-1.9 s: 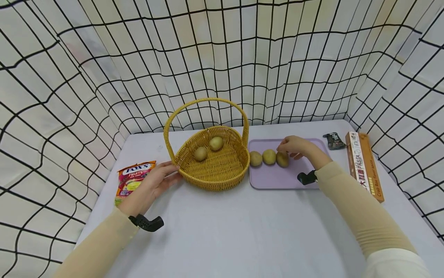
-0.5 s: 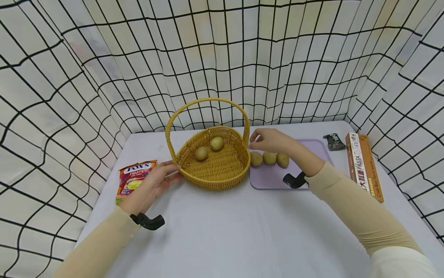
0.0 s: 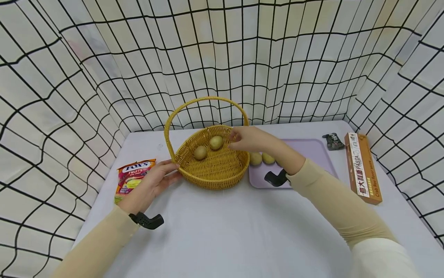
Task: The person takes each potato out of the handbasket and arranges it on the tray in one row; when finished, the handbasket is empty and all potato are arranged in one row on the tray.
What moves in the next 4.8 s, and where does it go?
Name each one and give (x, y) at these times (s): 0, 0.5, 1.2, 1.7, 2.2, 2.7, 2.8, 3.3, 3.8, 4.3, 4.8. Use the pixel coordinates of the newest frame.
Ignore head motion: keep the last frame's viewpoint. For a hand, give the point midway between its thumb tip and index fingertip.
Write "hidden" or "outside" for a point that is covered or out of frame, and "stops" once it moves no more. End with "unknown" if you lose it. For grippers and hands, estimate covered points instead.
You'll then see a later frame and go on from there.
right hand: (220, 143) (208, 140) (206, 137) (205, 133) (203, 135) (205, 141) (206, 142) (208, 143) stops

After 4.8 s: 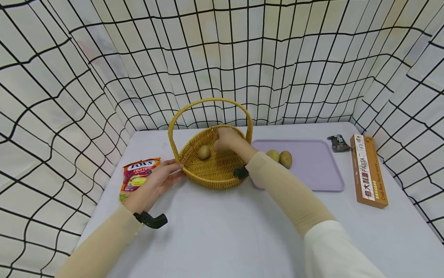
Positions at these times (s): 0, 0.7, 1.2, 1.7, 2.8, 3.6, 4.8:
pale yellow potato: (219, 145) (217, 144) (223, 146) (236, 148) (275, 149) (297, 155) (300, 158)
right hand: (214, 143) (207, 144) (213, 147) (224, 151) (264, 149) (286, 152) (284, 154)

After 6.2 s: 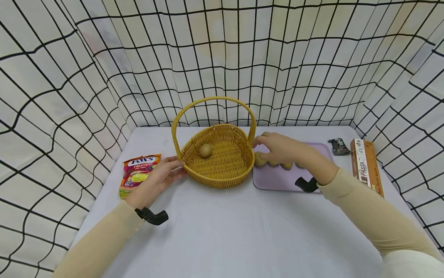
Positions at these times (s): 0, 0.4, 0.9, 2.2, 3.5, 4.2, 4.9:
brownish potato: (205, 150) (205, 150) (205, 150) (205, 151) (209, 151) (207, 150) (223, 157)
right hand: (247, 151) (230, 151) (214, 147) (193, 147) (199, 150) (198, 150) (214, 159)

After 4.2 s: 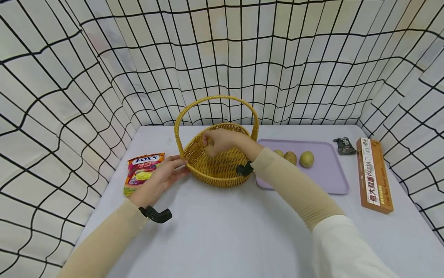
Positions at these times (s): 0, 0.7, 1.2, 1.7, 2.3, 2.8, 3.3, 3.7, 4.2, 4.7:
brownish potato: (210, 149) (225, 156) (246, 159) (271, 159) (305, 159) (320, 160) stops
right hand: (201, 149) (217, 158) (237, 164) (263, 164) (293, 158) (307, 158) stops

